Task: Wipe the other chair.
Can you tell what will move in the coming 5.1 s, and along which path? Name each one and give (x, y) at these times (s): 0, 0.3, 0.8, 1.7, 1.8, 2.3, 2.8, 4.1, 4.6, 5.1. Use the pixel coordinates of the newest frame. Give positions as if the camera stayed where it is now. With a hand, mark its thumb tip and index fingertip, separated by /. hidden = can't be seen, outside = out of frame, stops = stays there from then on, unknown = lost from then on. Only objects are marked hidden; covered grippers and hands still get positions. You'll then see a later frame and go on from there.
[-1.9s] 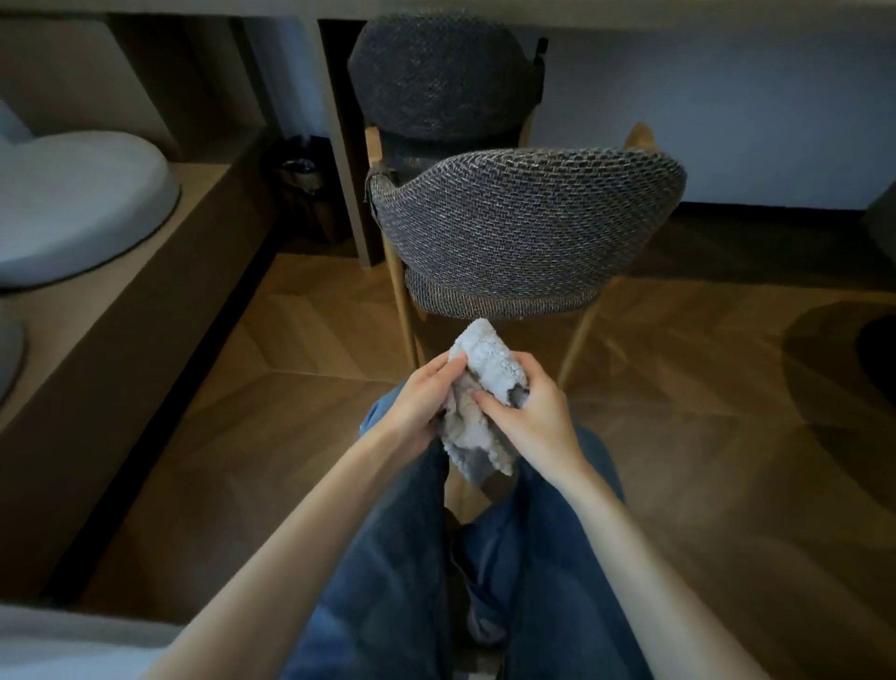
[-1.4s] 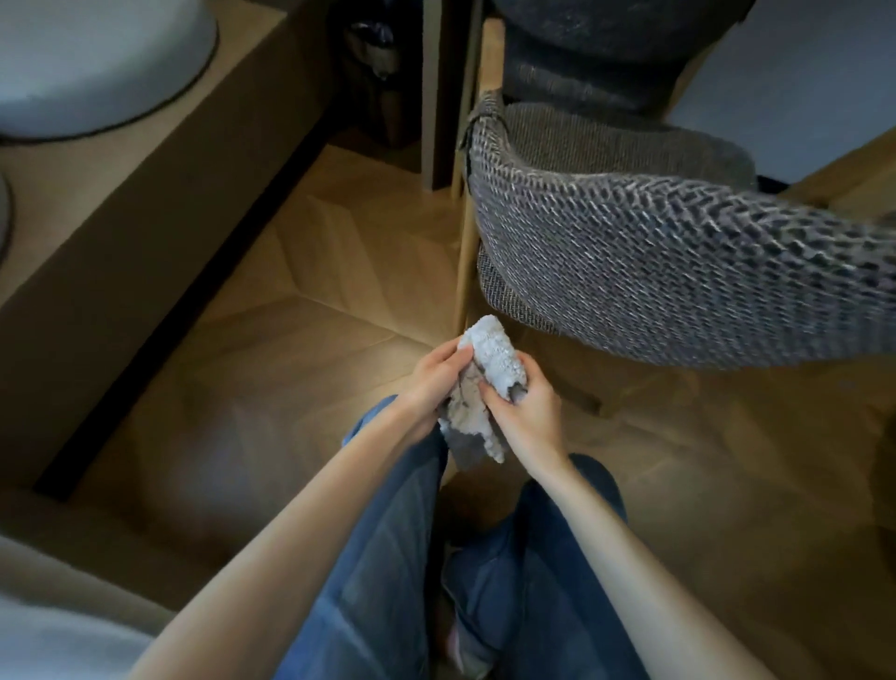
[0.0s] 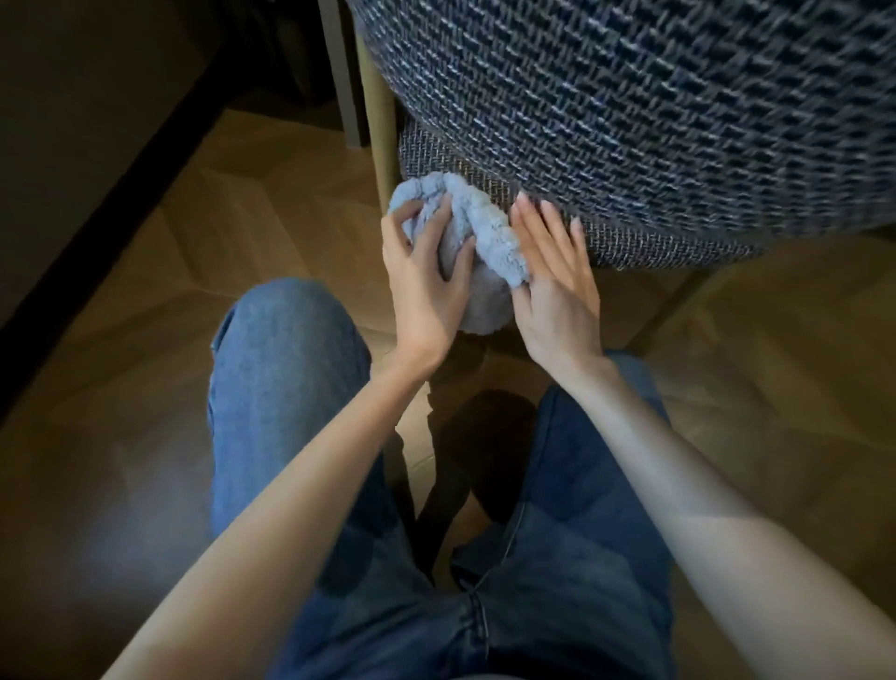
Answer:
light gray cleaning cloth: (465, 238) (542, 263) (659, 271) (585, 274) (534, 264) (357, 186) (394, 123) (409, 284) (412, 274) (585, 358)
left hand: (468, 244)/(445, 208) (555, 283)/(526, 229) (665, 265)/(721, 217) (565, 311)/(583, 291) (517, 299)/(535, 274) (369, 205)/(354, 153) (393, 114)/(324, 66) (411, 304)/(401, 302) (398, 294)/(404, 297) (609, 369)/(579, 363)
right hand: (519, 264)/(523, 206) (609, 294)/(626, 226) (782, 313)/(818, 263) (659, 328)/(673, 309) (606, 321)/(617, 307) (490, 292)/(493, 247) (472, 285)/(479, 207) (476, 285)/(479, 207) (491, 309)/(484, 241) (647, 367)/(638, 310)

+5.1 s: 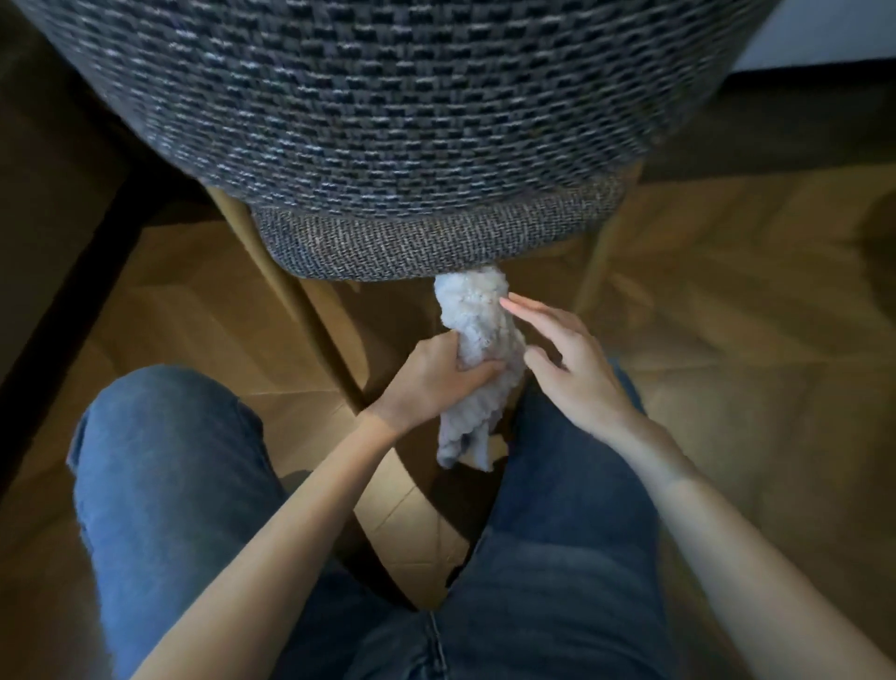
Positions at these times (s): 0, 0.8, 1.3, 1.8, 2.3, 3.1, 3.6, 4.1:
light gray cleaning cloth: (476, 358) (691, 249) (649, 182) (581, 278) (569, 315) (553, 336) (620, 224) (637, 237)
left hand: (499, 361)/(475, 364) (612, 260)/(626, 201) (567, 228)/(600, 180) (552, 237)/(588, 189) (555, 236)/(591, 188) (556, 232)/(598, 180) (552, 235)/(602, 175) (537, 270)/(599, 237)
right hand: (525, 348)/(499, 298) (707, 226)/(716, 217) (641, 147)/(675, 96) (586, 275)/(621, 243) (577, 309)/(593, 291) (569, 332)/(578, 316) (636, 199)/(650, 156) (642, 210)/(634, 169)

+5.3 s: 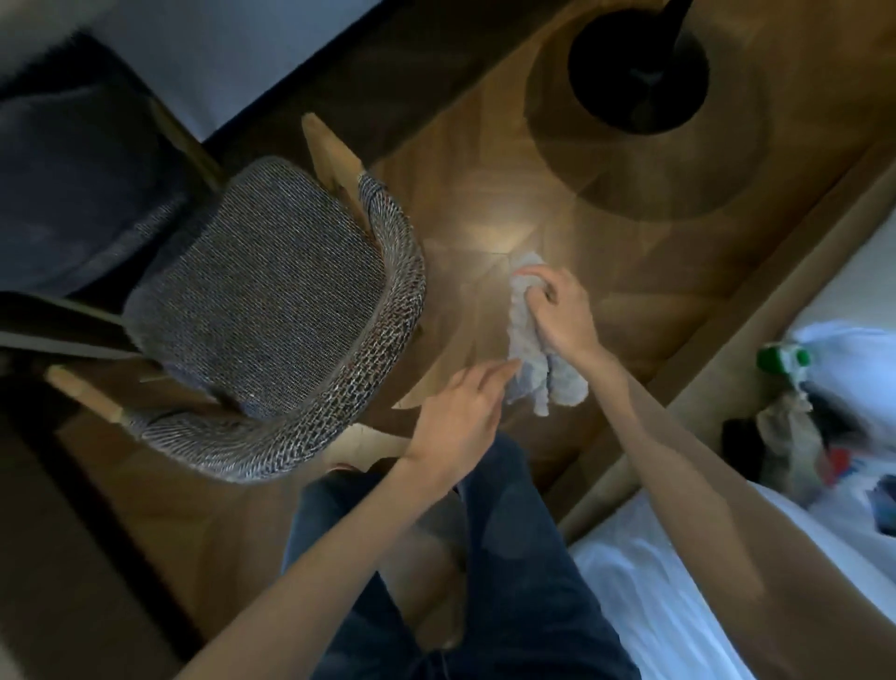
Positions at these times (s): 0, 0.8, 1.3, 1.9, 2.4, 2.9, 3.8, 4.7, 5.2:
light gray cleaning cloth: (539, 341) (492, 69) outside outside (350, 34) (348, 151) (419, 171) (427, 219) (420, 194)
left hand: (497, 393)/(513, 357) (376, 129)/(364, 97) (319, 41)/(293, 21) (381, 53)/(349, 73) (391, 117)/(359, 136) (373, 184)/(356, 196) (416, 185)/(393, 189) (415, 214)/(405, 220) (426, 228)/(409, 223)
right hand: (533, 291)/(517, 275) (459, 17)/outside outside outside (313, 42)/(300, 61) (322, 136)/(308, 155) (400, 172)/(394, 174) (433, 195)/(414, 197) (392, 184)/(397, 189)

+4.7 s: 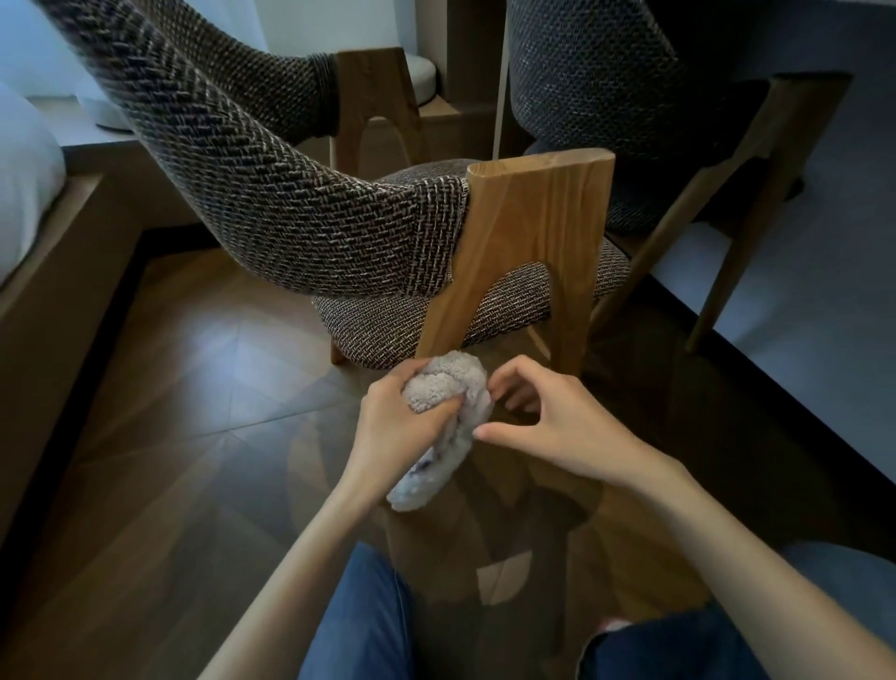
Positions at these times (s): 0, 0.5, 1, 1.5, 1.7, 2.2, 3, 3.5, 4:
light gray cleaning cloth: (441, 421) (496, 422) (509, 439) (496, 403) (500, 388) (612, 330) (547, 190) (539, 183) (562, 202)
left hand: (455, 394)/(441, 361) (422, 408)/(423, 349) (476, 419)/(474, 401) (445, 382)/(428, 391) (490, 401)/(487, 375) (439, 374)/(450, 346) (439, 324)/(431, 299) stops
right hand: (471, 429)/(481, 393) (521, 363)/(508, 366) (502, 388)/(491, 379) (530, 364)/(539, 368) (514, 356)/(510, 354) (649, 297)/(668, 300) (473, 257)/(489, 195) (460, 209)/(505, 153) (502, 211)/(539, 171)

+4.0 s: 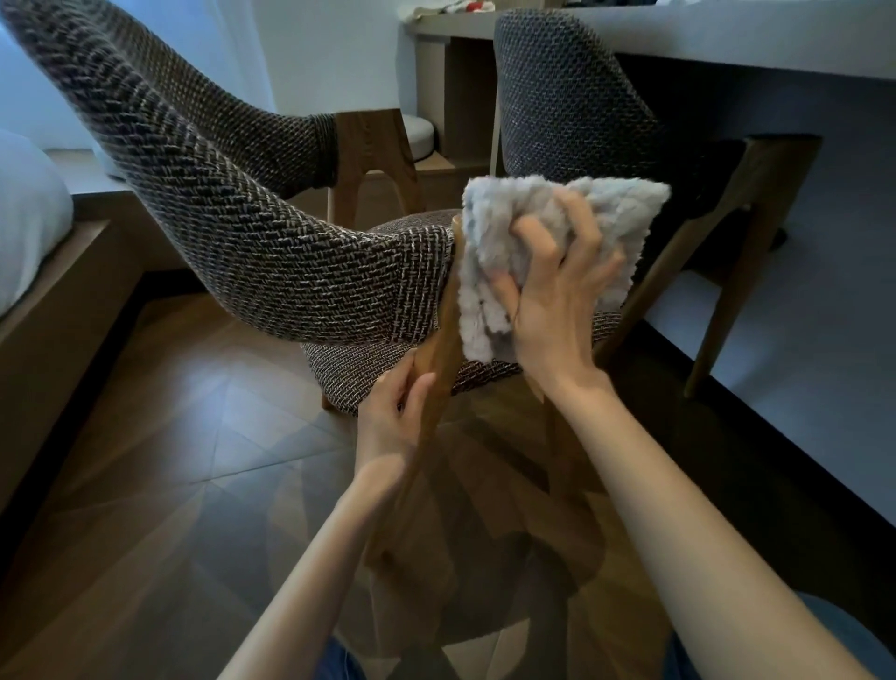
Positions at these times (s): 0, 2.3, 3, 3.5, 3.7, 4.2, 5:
light gray cleaning cloth: (546, 252) (562, 453) (482, 283) (425, 367) (430, 363) (439, 354) (404, 453)
left hand: (425, 374)/(417, 346) (421, 376)/(410, 351) (424, 379)/(409, 354) (409, 408)/(388, 366) (391, 375)/(374, 379) (450, 370)/(413, 349) (392, 460)/(393, 447)
right hand: (487, 260)/(523, 223) (549, 466)/(584, 446) (467, 325)/(489, 271) (437, 422)/(449, 353) (477, 371)/(483, 330) (463, 351)/(484, 330) (424, 456)/(434, 436)

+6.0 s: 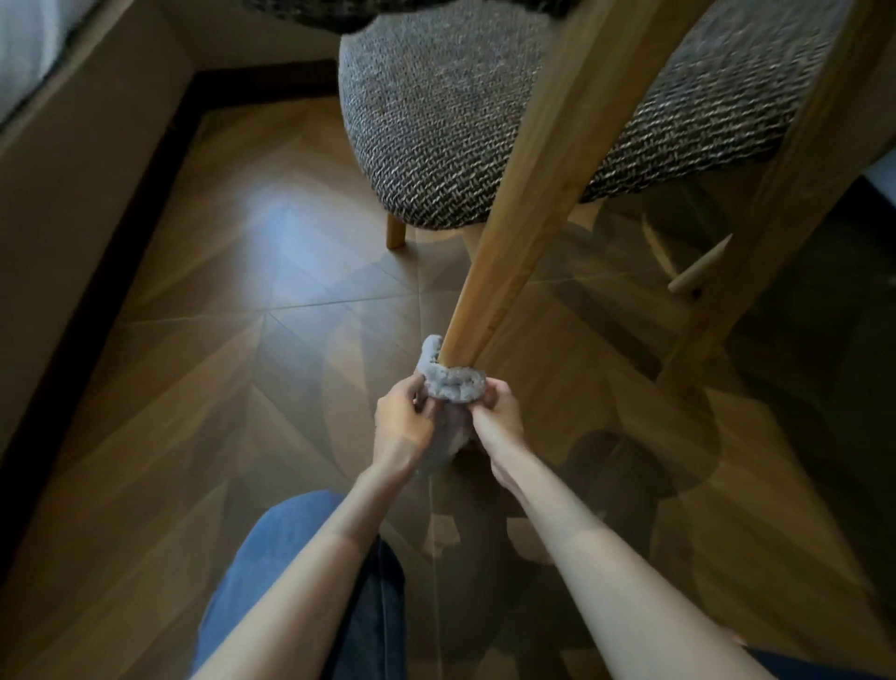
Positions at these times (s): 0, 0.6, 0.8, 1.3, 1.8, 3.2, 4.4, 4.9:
light gray cleaning cloth: (448, 393) (635, 53) (654, 43) hidden hidden hidden hidden hidden
left hand: (435, 392)/(444, 391) (590, 78)/(554, 52) (615, 92)/(557, 51) unknown
right hand: (466, 394)/(467, 383) (732, 16)/outside outside unknown

